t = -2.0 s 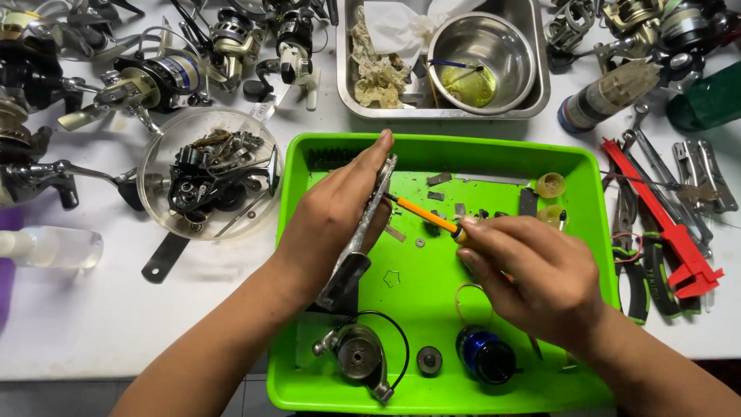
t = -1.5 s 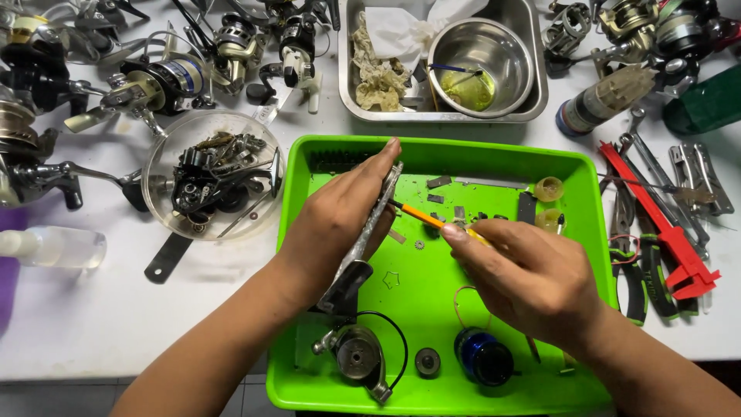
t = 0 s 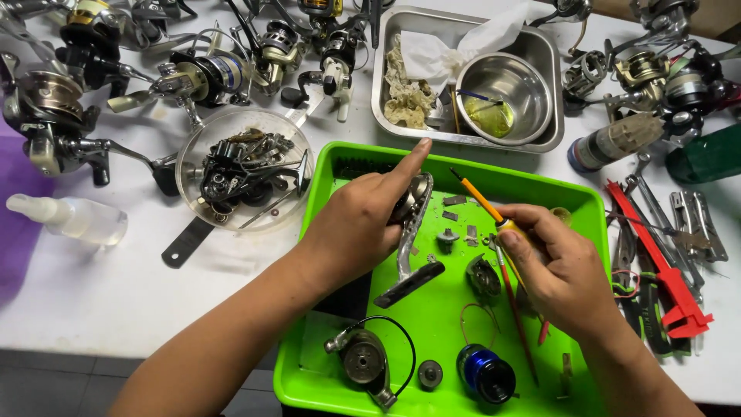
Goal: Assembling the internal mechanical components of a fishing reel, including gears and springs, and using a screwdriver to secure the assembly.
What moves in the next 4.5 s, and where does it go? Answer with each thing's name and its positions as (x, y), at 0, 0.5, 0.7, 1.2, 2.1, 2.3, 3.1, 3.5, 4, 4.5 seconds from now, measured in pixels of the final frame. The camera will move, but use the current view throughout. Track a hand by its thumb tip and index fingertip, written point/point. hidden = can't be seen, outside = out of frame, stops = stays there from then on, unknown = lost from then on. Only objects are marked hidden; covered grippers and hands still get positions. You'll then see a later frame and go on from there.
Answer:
dark metal fishing reel body: (409, 206) (393, 194) (400, 192) (424, 189) (435, 240) (432, 241) (455, 245) (455, 244) (429, 166) (413, 132)
yellow and orange screwdriver: (507, 229) (557, 250) (556, 273) (490, 307) (491, 339) stops
left hand: (386, 223)/(424, 142) (384, 169)/(443, 164) (379, 134)/(455, 167) (427, 131)/(467, 171) (437, 188)/(481, 234) (434, 196)/(465, 249) (448, 264)/(439, 268) (449, 265)/(436, 271) (437, 192)/(435, 143) (419, 154)/(416, 151)
right hand: (503, 239)/(493, 214) (565, 263)/(544, 233) (566, 291)/(543, 259) (508, 335)/(486, 298) (461, 237)/(442, 209) (452, 238)/(434, 213) (469, 240)/(450, 239) (466, 240)/(450, 236) (495, 173)/(487, 154) (462, 217)/(455, 203)

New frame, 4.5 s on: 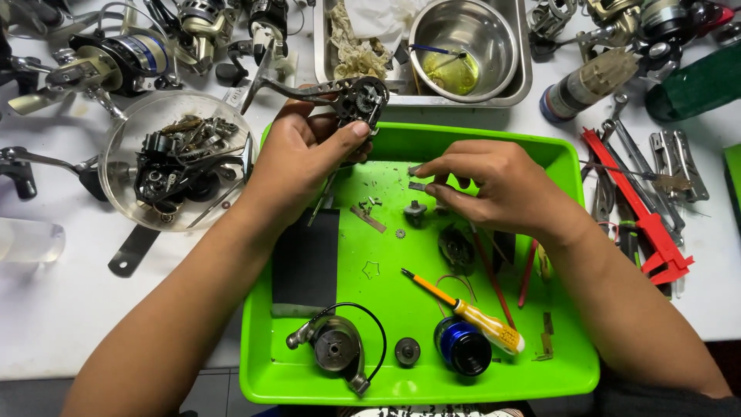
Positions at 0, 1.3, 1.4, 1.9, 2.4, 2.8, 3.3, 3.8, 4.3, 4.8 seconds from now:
dark metal fishing reel body: (357, 102) (376, 117) (378, 119) (392, 139) (390, 135) (386, 130) (378, 123) (384, 132) (374, 118) (366, 110)
left hand: (365, 127)/(365, 123) (372, 148)/(363, 117) (374, 150)/(366, 118) (390, 167)/(392, 127) (394, 165)/(392, 130) (385, 164)/(385, 128) (377, 152)/(370, 123) (378, 162)/(369, 130) (375, 151)/(363, 118) (379, 138)/(364, 111)
right hand: (423, 191)/(415, 176) (431, 179)/(445, 203) (429, 182)/(445, 201) (431, 181)/(450, 202) (428, 180)/(444, 201) (421, 182)/(416, 180) (418, 195)/(410, 190) (421, 196)/(413, 195) (421, 176)/(413, 169) (417, 189)/(410, 186)

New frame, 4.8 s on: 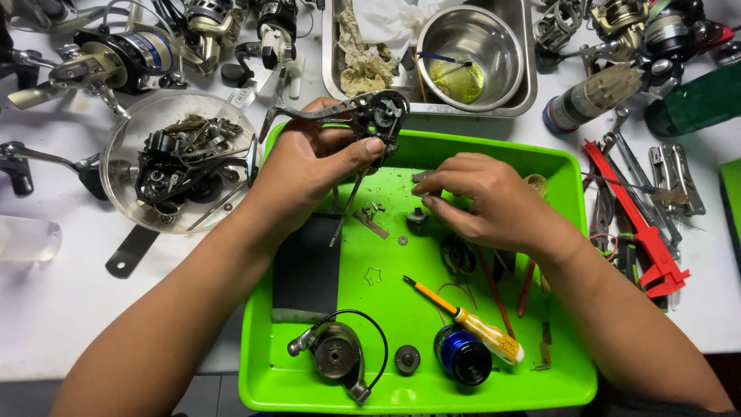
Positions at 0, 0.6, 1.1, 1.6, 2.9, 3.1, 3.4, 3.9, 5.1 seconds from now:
dark metal fishing reel body: (375, 116) (381, 125) (385, 131) (403, 170) (403, 202) (403, 202) (404, 203) (404, 203) (390, 143)
silver drive gear with axle: (418, 218) (418, 218) (426, 210) (448, 172) (415, 198) (414, 200) (415, 202) (417, 203) (400, 149)
left hand: (388, 145)/(372, 117) (389, 152)/(376, 121) (390, 159)/(379, 133) (403, 197)/(400, 175) (404, 204)/(406, 212) (405, 205)/(402, 215) (405, 206)/(403, 217) (404, 207)/(401, 219) (388, 163)/(399, 151)
right hand: (422, 196)/(416, 192) (428, 214)/(421, 211) (431, 205)/(427, 203) (459, 169)/(454, 161) (442, 191)/(418, 186) (442, 193)/(416, 191) (438, 195)/(416, 192) (432, 193)/(425, 192) (423, 216)/(454, 133)

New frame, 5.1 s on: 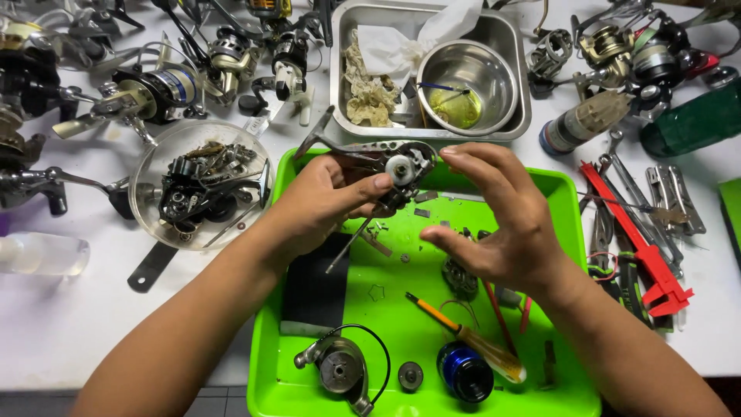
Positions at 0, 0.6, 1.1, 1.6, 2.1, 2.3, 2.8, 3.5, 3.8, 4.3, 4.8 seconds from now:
dark metal fishing reel body: (391, 166) (384, 149) (391, 159) (392, 161) (395, 161) (395, 162) (395, 163) (366, 148) (380, 160) (384, 163) (389, 164)
silver drive gear with axle: (401, 170) (392, 154) (401, 167) (402, 170) (403, 172) (404, 173) (404, 176) (374, 157) (388, 170) (393, 173) (396, 174)
left hand: (389, 183)/(400, 172) (383, 180)/(377, 147) (391, 191)/(379, 160) (392, 196)/(379, 164) (392, 199)/(378, 164) (394, 199)/(379, 165) (393, 202)/(379, 166) (367, 186)/(353, 155) (382, 200)/(366, 160) (384, 202)/(368, 161) (384, 199)/(376, 159)
right hand: (422, 232)/(448, 156) (364, 276)/(412, 178) (363, 285)/(397, 200) (364, 268)/(404, 199) (366, 262)/(414, 201) (368, 258)/(420, 201) (370, 262)/(431, 207) (380, 247)/(376, 232) (377, 247)/(378, 249) (377, 246)/(382, 247) (377, 240)/(383, 240)

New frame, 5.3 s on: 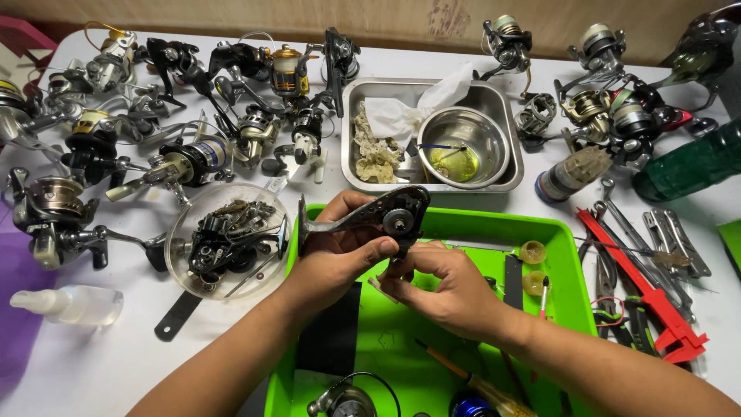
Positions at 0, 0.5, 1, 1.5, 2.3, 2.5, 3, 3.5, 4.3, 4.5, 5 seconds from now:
dark metal fishing reel body: (390, 214) (390, 214) (390, 213) (379, 194) (386, 203) (387, 205) (398, 218) (415, 264) stops
silver drive gear with axle: (398, 221) (398, 222) (397, 222) (384, 199) (390, 208) (391, 209) (403, 224) (421, 271) (422, 274) stops
tiny dark screw: hidden hidden hidden (429, 290) (429, 290) (431, 283) (435, 269) (441, 261) (434, 272) stops
left hand: (388, 245)/(380, 210) (388, 243)/(381, 208) (389, 244)/(382, 209) (379, 218)/(367, 203) (387, 223)/(376, 206) (388, 224)/(377, 208) (399, 240)/(388, 220) (417, 285)/(403, 270) (419, 287)/(408, 276) (421, 288)/(409, 280) (423, 290)/(413, 282)
right hand: (379, 285)/(386, 286) (379, 285)/(386, 284) (379, 285)/(386, 284) (474, 253)/(485, 261) (441, 288)/(447, 288) (429, 292)/(446, 292) (442, 268)/(442, 270) (442, 263)/(448, 260) (438, 278)/(439, 274) (438, 283)/(440, 278) (436, 285)/(439, 278)

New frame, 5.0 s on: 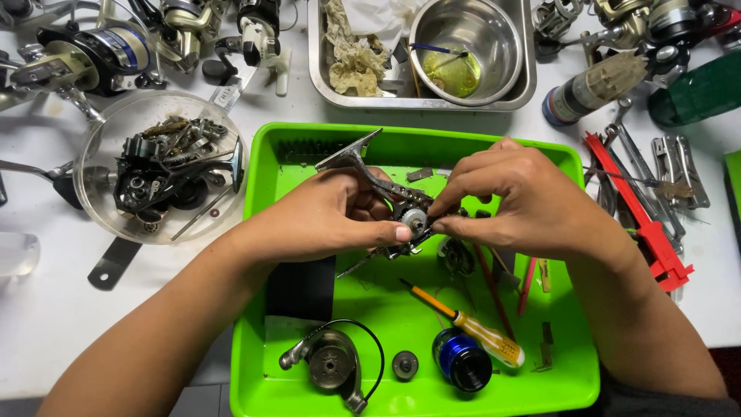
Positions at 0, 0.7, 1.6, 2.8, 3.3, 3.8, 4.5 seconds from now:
dark metal fishing reel body: (406, 210) (404, 198) (401, 189) stops
yellow and orange screwdriver: (465, 322) (465, 322) (536, 305) (561, 81) (545, 92) (537, 103) (519, 104)
silver drive gear with axle: (413, 220) (410, 204) (406, 196) stops
left hand: (413, 236)/(400, 225) (405, 219)/(389, 203) (403, 209)/(393, 203) (399, 207)/(397, 196) (401, 206)/(399, 198) (401, 207)/(398, 197) (402, 210)/(404, 193)
right hand: (429, 230)/(433, 221) (494, 256)/(485, 202) (545, 271)/(554, 226) (487, 135)/(475, 126) (473, 150)/(460, 140) (466, 157)/(455, 140) (454, 160)/(447, 146)

